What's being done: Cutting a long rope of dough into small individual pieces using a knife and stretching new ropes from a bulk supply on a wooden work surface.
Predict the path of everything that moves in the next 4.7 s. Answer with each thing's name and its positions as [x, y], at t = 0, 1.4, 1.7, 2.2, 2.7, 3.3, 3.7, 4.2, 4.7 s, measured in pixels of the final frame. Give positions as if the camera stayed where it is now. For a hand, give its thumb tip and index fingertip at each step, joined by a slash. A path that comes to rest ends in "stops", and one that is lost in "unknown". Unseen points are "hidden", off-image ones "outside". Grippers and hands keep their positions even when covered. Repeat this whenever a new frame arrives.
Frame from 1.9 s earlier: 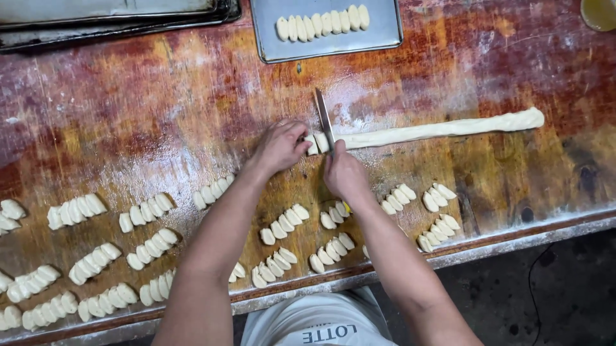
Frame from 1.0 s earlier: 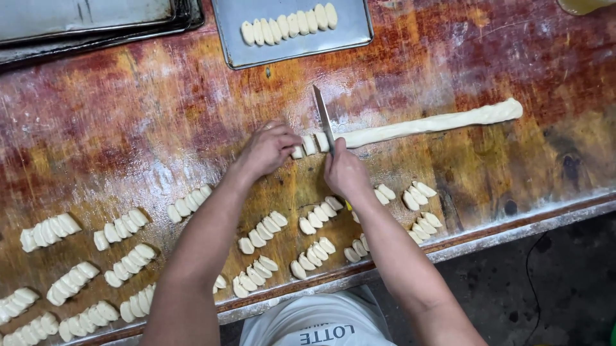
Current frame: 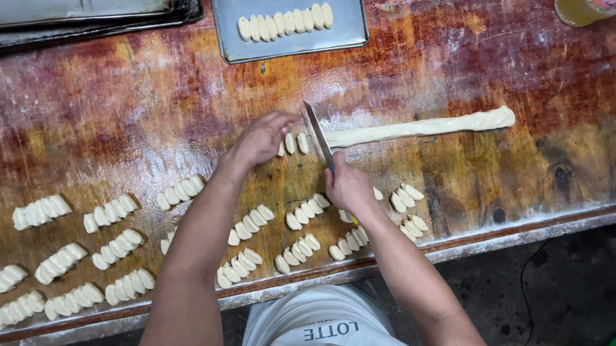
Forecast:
knife with blue and yellow handle: [328, 158] [294, 186] [343, 145] [339, 143] [353, 139] [376, 138] [386, 135] [392, 134] [401, 143]
row of dough slices: [287, 145] [250, 186] [256, 189] [241, 195] stops
row of dough slices: hidden hidden hidden hidden [319, 146] [331, 145] [349, 140] [358, 137] [361, 138]
left hand: [279, 132]/[298, 126] [271, 180]/[258, 166] [280, 153]/[269, 147] [329, 145]/[329, 133] [322, 140]/[319, 135] [329, 146]/[326, 142] [346, 142]/[350, 138] [354, 141]/[365, 137] [352, 137]/[366, 135]
right hand: [324, 176]/[332, 170] [297, 207]/[306, 195] [338, 163]/[347, 158] [334, 159]/[341, 157] [347, 157]/[354, 156] [372, 157]/[375, 157] [380, 154]/[383, 154] [387, 150]/[392, 149] [396, 160]/[401, 155]

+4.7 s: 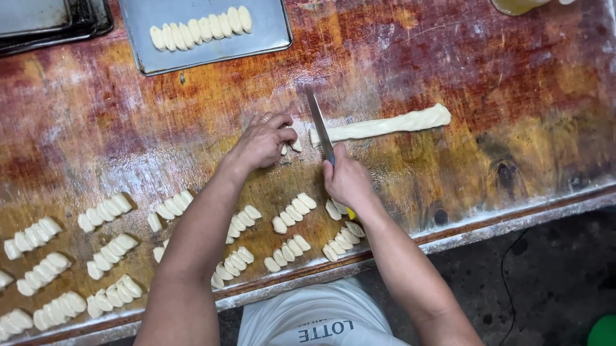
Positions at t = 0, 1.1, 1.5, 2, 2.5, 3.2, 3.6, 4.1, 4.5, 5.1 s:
knife with blue and yellow handle: [328, 149] [266, 194] [297, 174] [330, 143] [338, 141] [348, 133] [362, 138] [374, 128] [384, 130] [369, 153]
row of dough slices: [289, 145] [231, 186] [239, 190] [229, 196] stops
row of dough slices: hidden hidden hidden hidden [313, 139] [321, 141] [336, 135] [353, 130] [362, 129] [342, 132]
left hand: [281, 144]/[297, 141] [257, 192]/[233, 173] [252, 181]/[237, 167] [294, 136]/[290, 135] [309, 143]/[313, 139] [323, 144]/[323, 139] [336, 139]/[338, 133] [353, 136]/[353, 129] [349, 134]/[360, 131] [346, 150]/[333, 121]
right hand: [322, 167]/[330, 161] [270, 215]/[278, 204] [298, 192]/[307, 184] [324, 161]/[333, 158] [333, 159]/[340, 157] [345, 150]/[347, 150] [359, 152]/[362, 152] [374, 144]/[375, 145] [384, 146]/[385, 143] [367, 170]/[371, 168]

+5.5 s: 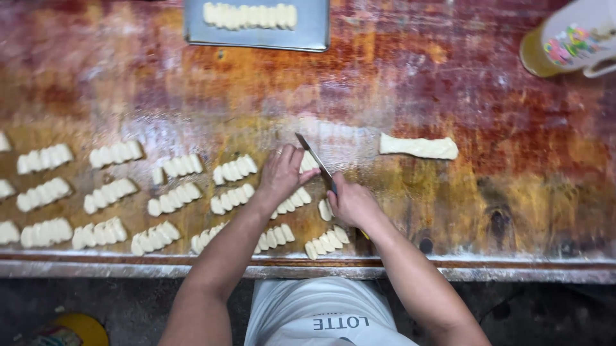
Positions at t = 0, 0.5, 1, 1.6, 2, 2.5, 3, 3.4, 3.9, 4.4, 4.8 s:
knife with blue and yellow handle: [329, 181] [376, 165] [394, 153] [406, 156] [419, 153] [427, 154] [439, 156] [435, 156] [432, 158] [427, 165] [423, 167]
row of dough slices: [302, 162] [301, 171] [290, 172] stops
left hand: [317, 172]/[302, 152] [312, 158]/[299, 149] [364, 138]/[358, 136] [372, 151]/[369, 147] [389, 152]/[380, 149] [394, 152]/[385, 148] [375, 128]/[381, 127] [390, 136]/[390, 131] [384, 132]/[388, 129] [373, 147]/[366, 137] [401, 167]/[387, 129]
right hand: [327, 197]/[335, 191] [372, 178]/[381, 176] [390, 165]/[392, 163] [400, 168]/[402, 167] [412, 166]/[414, 167] [424, 165]/[423, 166] [435, 170]/[435, 168] [431, 169]/[430, 167] [430, 170]/[430, 166] [422, 178]/[425, 173] [416, 181]/[421, 175]

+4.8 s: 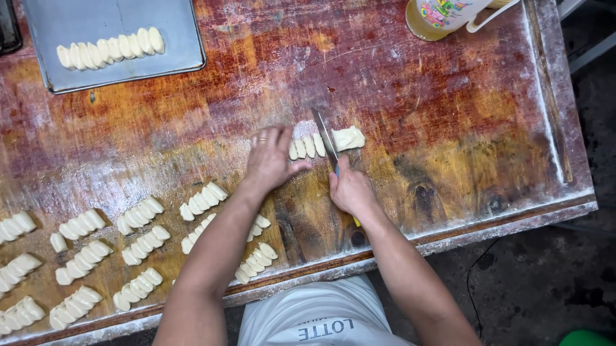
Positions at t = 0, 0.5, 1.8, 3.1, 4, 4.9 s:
knife with blue and yellow handle: [334, 161] [296, 178] [344, 137] [349, 153] [356, 162] [314, 190]
row of dough slices: [305, 147] [271, 169] [246, 196] stops
left hand: [313, 166]/[292, 130] [290, 178]/[270, 155] [333, 140]/[339, 140] [318, 154]/[311, 150] [297, 169]/[294, 164] [281, 198]/[278, 194]
right hand: [328, 178]/[336, 169] [300, 198]/[307, 189] [342, 152]/[345, 151] [344, 174]/[351, 162] [354, 179]/[361, 171] [312, 207]/[319, 196]

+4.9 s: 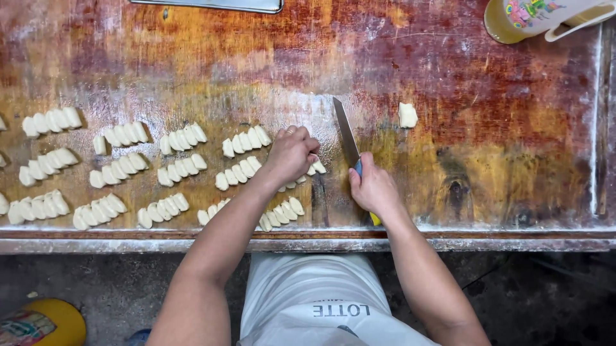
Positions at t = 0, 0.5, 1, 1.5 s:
knife with blue and yellow handle: [353, 159] [412, 132] [412, 124] [426, 126]
left hand: [315, 161]/[313, 157] [378, 129]/[374, 125] [383, 120]/[381, 117] [398, 121]/[384, 119]
right hand: [349, 174]/[356, 166] [405, 145]/[412, 141] [410, 138]/[410, 137] [423, 135]/[425, 135]

